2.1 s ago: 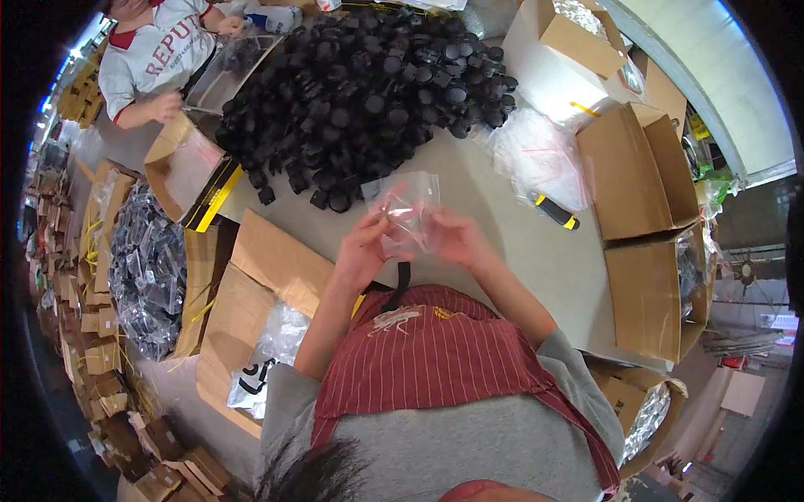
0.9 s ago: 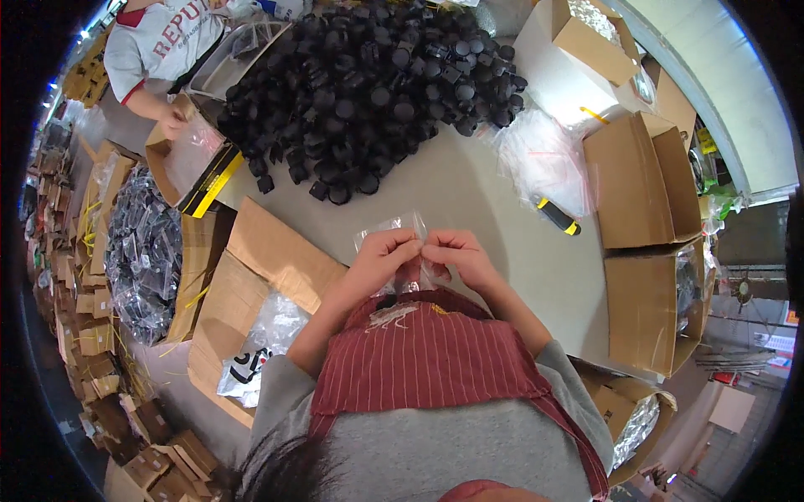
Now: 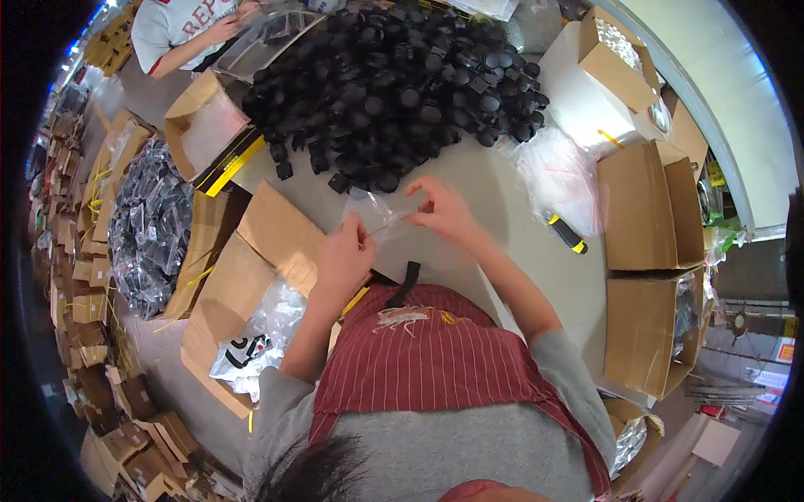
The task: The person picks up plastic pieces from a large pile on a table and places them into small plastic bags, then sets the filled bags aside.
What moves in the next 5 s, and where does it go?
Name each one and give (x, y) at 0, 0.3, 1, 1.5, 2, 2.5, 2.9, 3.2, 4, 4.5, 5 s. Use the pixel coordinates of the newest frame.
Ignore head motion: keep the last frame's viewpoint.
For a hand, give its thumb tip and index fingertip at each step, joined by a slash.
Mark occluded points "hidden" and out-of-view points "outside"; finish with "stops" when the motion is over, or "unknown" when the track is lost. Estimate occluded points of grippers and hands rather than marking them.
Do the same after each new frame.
small clear zip bag: (376, 215) (345, 211) (410, 205) (408, 207) (416, 213) (422, 207) (418, 212) (419, 211) (408, 224) (417, 217) (418, 209)
black plastic piece: hidden (391, 178) (462, 229) (457, 241) (444, 246) (443, 237) (440, 232) (442, 229) (423, 222) (429, 218) (419, 209)
left hand: (367, 239)/(359, 232) (335, 234)/(335, 224) (416, 230)/(416, 205) (418, 241)/(421, 216) (429, 242)/(433, 227) (436, 241)/(443, 219) (437, 250)/(443, 220) (434, 253)/(445, 221) (433, 252)/(445, 224) (437, 257)/(453, 234) (416, 248)/(411, 235)
right hand: (416, 213)/(414, 187) (411, 184)/(402, 158) (467, 232)/(478, 211) (452, 257)/(468, 218) (448, 269)/(448, 241) (446, 269)/(443, 236) (446, 255)/(450, 239) (450, 245)/(451, 238) (441, 250)/(441, 232) (431, 250)/(434, 246) (431, 259)/(419, 239)

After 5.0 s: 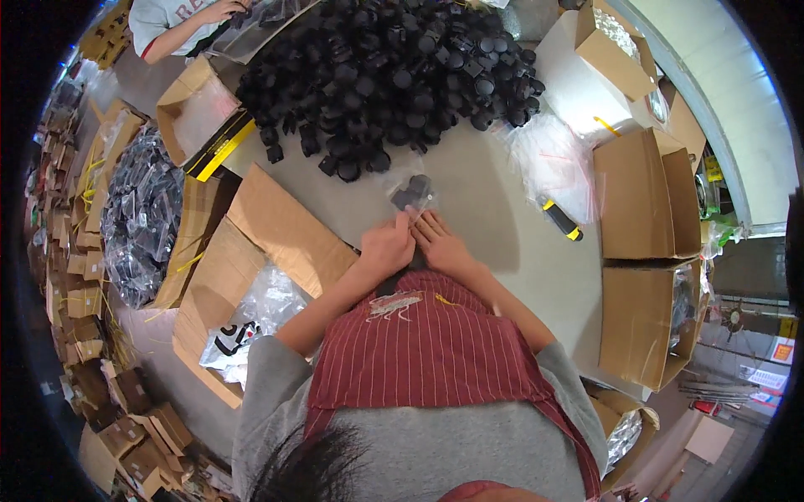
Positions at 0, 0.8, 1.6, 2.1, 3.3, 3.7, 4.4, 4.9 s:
black plastic piece: (411, 192) (391, 179) (388, 188) (389, 187) (391, 188) stops
black plastic piece: hidden hidden (431, 153) (485, 214) (439, 233) (437, 236) (431, 223) (411, 212)
left hand: (407, 232)/(402, 219) (414, 228)/(408, 213) (403, 241)/(395, 229) (410, 232)/(401, 228) (410, 229)/(401, 229) (422, 239)/(417, 234) (423, 242)/(418, 236) (426, 245)/(424, 238)
right hand: (423, 244)/(411, 222) (405, 229)/(401, 194) (421, 156)/(435, 150) (496, 198)/(488, 198) (450, 220)/(431, 226) (446, 219)/(432, 232) (434, 235)/(433, 218) (428, 236)/(430, 234)

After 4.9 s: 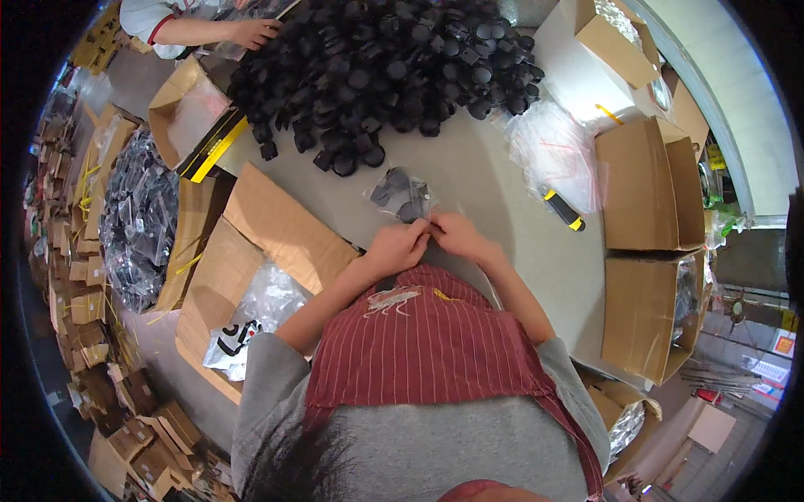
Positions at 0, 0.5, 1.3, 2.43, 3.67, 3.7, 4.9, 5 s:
small clear zip bag: (402, 197) (400, 194) (409, 234) (416, 233) (458, 234) (458, 234) (444, 234) (442, 231)
left hand: (426, 238)/(423, 232) (422, 234)/(414, 229) (393, 221)/(391, 211) (406, 224)/(410, 217) (425, 234)/(429, 228) (426, 235)/(430, 229) (433, 225)/(436, 217) (426, 217)/(426, 209)
right hand: (428, 229)/(430, 227) (433, 230)/(431, 218) (433, 243)/(439, 235) (427, 231)/(425, 218) (443, 242)/(445, 232) (443, 243)/(445, 232) (456, 240)/(459, 233) (463, 241)/(464, 236)

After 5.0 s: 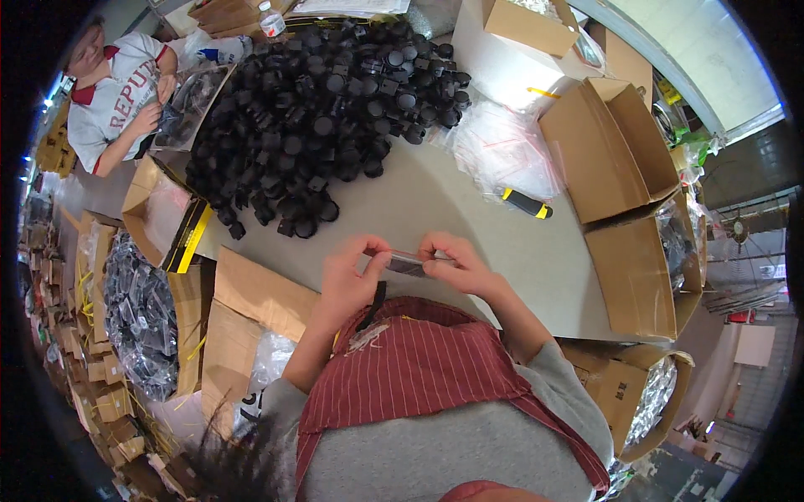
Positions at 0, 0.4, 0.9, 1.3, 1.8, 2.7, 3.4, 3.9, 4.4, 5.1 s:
small clear zip bag: (404, 265) (408, 259) (583, 221) hidden hidden hidden hidden hidden hidden hidden
small clear zip bag: hidden hidden hidden hidden (530, 152) (412, 229) (415, 246) (403, 252) (420, 233) (377, 254)
left hand: (385, 257)/(384, 249) (370, 246)/(367, 242) (350, 226)/(353, 223) (365, 238)/(366, 233) (352, 245)/(348, 234) (393, 236)/(396, 225) (380, 241)/(375, 223) (390, 246)/(401, 235) (368, 257)/(381, 250) (396, 245)/(394, 209)
right hand: (427, 269)/(427, 263) (449, 262)/(451, 256) (624, 233)/(621, 228) (637, 202)/(638, 196) (522, 131)/(523, 134) (437, 209)/(432, 214) (454, 241)/(448, 231) (408, 253)/(391, 232) (443, 225)/(435, 223) (417, 258)/(414, 249)

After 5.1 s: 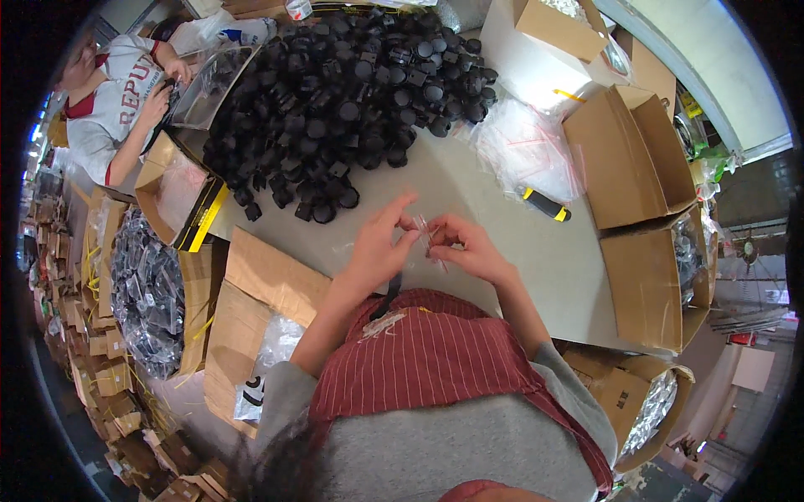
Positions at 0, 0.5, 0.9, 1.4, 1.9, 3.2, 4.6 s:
small clear zip bag: (396, 243) (387, 242) (398, 256) (413, 237) (389, 215) (359, 240) (371, 242)
black plastic piece: hidden hidden hidden hidden hidden (444, 202) (438, 235)
left hand: (415, 237)/(416, 200) (412, 233)/(407, 217) (423, 251)/(421, 263) (394, 240)/(389, 240) (394, 242)/(385, 231) (382, 247)/(379, 248) (395, 256)/(393, 247)
right hand: (435, 250)/(432, 241) (426, 255)/(433, 256) (426, 259)/(431, 265) (434, 233)/(432, 219) (407, 206)/(400, 182) (442, 220)/(445, 196) (444, 230)/(435, 220)

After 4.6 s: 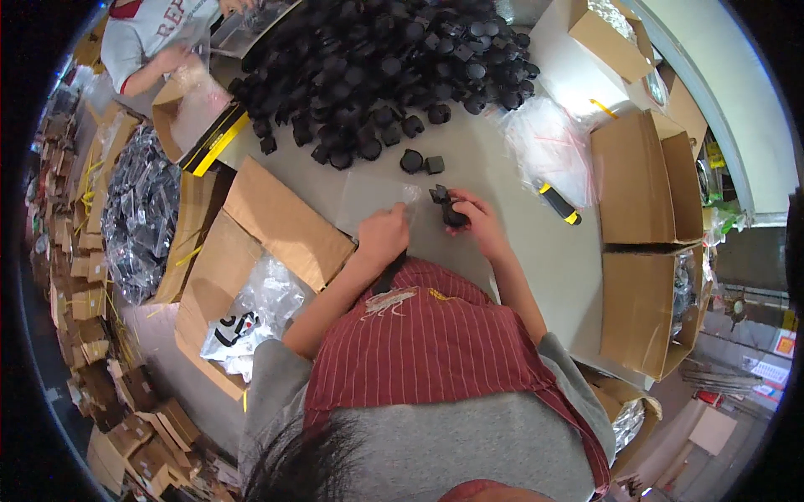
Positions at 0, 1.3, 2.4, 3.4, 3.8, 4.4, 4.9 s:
small clear zip bag: (381, 201) (397, 198) (415, 200) (397, 212) (396, 189) (407, 207) (410, 210)
black plastic piece: (450, 208) (439, 232) (440, 222) (423, 211) (416, 211) (405, 195) (405, 188)
left hand: (402, 220)/(401, 211) (425, 226)/(430, 206) (428, 216)/(429, 204) (431, 231)/(434, 222) (404, 233)/(401, 222) (424, 245)/(422, 236) (399, 242)/(390, 239)
right hand: (457, 204)/(449, 194) (443, 247)/(436, 216) (445, 235)/(444, 210) (444, 231)/(439, 209) (425, 232)/(424, 207) (411, 217)/(417, 210) (413, 176)/(418, 171)

